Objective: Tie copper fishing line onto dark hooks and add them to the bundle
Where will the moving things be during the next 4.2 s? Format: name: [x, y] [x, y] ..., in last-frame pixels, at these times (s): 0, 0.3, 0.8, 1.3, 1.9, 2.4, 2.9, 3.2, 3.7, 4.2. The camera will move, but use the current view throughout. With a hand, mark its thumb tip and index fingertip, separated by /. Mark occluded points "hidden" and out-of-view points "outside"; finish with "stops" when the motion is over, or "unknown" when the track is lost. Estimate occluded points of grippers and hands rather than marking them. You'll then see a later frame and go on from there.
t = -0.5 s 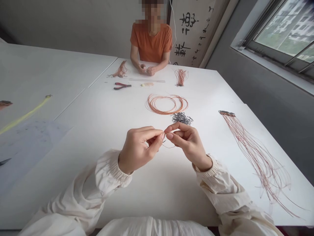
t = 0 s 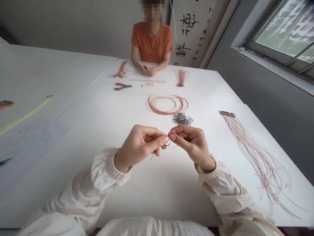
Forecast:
copper fishing line strand: [172, 147] [171, 147] [167, 133] [170, 148] [169, 154] [167, 138] [171, 144] [167, 146] [171, 146] [167, 143]
left hand: [167, 138]/[169, 144] [167, 140]/[169, 148] [163, 137]/[165, 144] [167, 144]/[163, 156] [166, 141]/[168, 149] [165, 140]/[162, 151] [168, 146]/[169, 154] [163, 139]/[164, 146] [162, 135]/[168, 143] [165, 138]/[166, 145]

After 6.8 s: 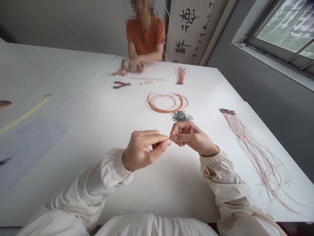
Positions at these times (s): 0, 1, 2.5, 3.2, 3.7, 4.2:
dark fishing hook: [169, 144] [166, 143] [164, 131] hidden hidden hidden
copper fishing line strand: [170, 139] [170, 140] [171, 128] [171, 125] [165, 122] [160, 129]
left hand: [168, 142]/[170, 148] [169, 136]/[168, 149] [165, 132]/[167, 136] [163, 132]/[164, 137] [160, 127]/[161, 132] [155, 122]/[158, 126]
right hand: [173, 140]/[175, 140] [172, 136]/[173, 139] [188, 121]/[184, 123] [203, 110]/[201, 113] [177, 145]/[175, 140] [161, 145]/[167, 145]

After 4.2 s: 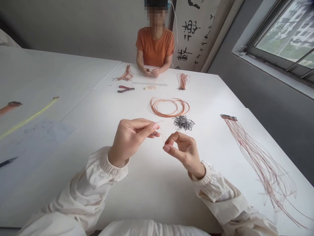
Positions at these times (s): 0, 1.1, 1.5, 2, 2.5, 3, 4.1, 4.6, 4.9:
copper fishing line strand: [162, 133] [166, 145] [173, 156] [172, 152] [167, 150] [169, 149] [196, 131] [208, 130] [210, 134]
left hand: [158, 125]/[161, 130] [160, 129]/[162, 132] [164, 134]/[166, 139] [164, 131]/[166, 135] [165, 133]/[167, 137] [165, 133]/[167, 138] [172, 146]/[174, 151] [171, 147]/[172, 153] [168, 143]/[168, 148]
right hand: [163, 149]/[169, 149] [182, 130]/[181, 131] [166, 144]/[164, 136] [166, 144]/[166, 137] [169, 145]/[165, 136] [165, 144]/[165, 143] [231, 115]/[233, 117] [261, 111]/[264, 111] [258, 123]/[258, 122]

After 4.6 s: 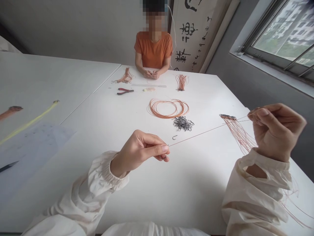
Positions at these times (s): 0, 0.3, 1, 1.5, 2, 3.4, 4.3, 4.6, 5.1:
dark fishing hook: hidden hidden [167, 152] [168, 149] [168, 149] [166, 138] [165, 143] [167, 145] [168, 146]
copper fishing line strand: [206, 132] [209, 135] [173, 152] [174, 151] [171, 151] [171, 150] [172, 155] [171, 153] [173, 153]
left hand: [169, 149]/[171, 155] [166, 145]/[167, 150] [169, 143]/[167, 156] [169, 146]/[171, 151] [168, 148]/[165, 155] [162, 141]/[168, 138] [162, 143]/[167, 147] [164, 146]/[169, 146] [166, 147]/[170, 148]
right hand: [258, 111]/[261, 111] [256, 123]/[256, 122] [172, 148]/[171, 150] [174, 143]/[175, 146] [173, 150]/[175, 154] [173, 142]/[174, 144] [173, 151]/[176, 153] stops

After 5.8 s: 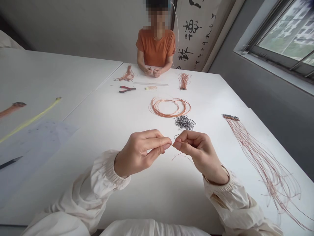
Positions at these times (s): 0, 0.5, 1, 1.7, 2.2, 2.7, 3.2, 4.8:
copper fishing line strand: [180, 155] [178, 158] [179, 157] [174, 153] [180, 158] [179, 158] [183, 161] hidden
left hand: [167, 146]/[176, 147] [167, 146]/[176, 147] [166, 143]/[171, 145] [167, 143]/[172, 143] [166, 142]/[169, 147] [167, 146]/[169, 148] [165, 145]/[167, 151] [191, 172]/[193, 177]

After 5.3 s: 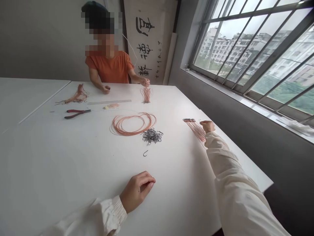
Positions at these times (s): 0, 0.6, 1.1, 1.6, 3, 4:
copper fishing line strand: hidden hidden hidden hidden [140, 117] [131, 146]
left hand: [153, 182]/[156, 186] [151, 185]/[155, 187] [149, 190]/[153, 190] [148, 192]/[153, 191] [148, 193]/[153, 192] [116, 157]/[117, 163]
right hand: [202, 119]/[204, 119] [182, 113]/[183, 113] [142, 123]/[145, 121] [141, 122]/[143, 120] [147, 105]/[146, 107] [166, 130]/[153, 132]

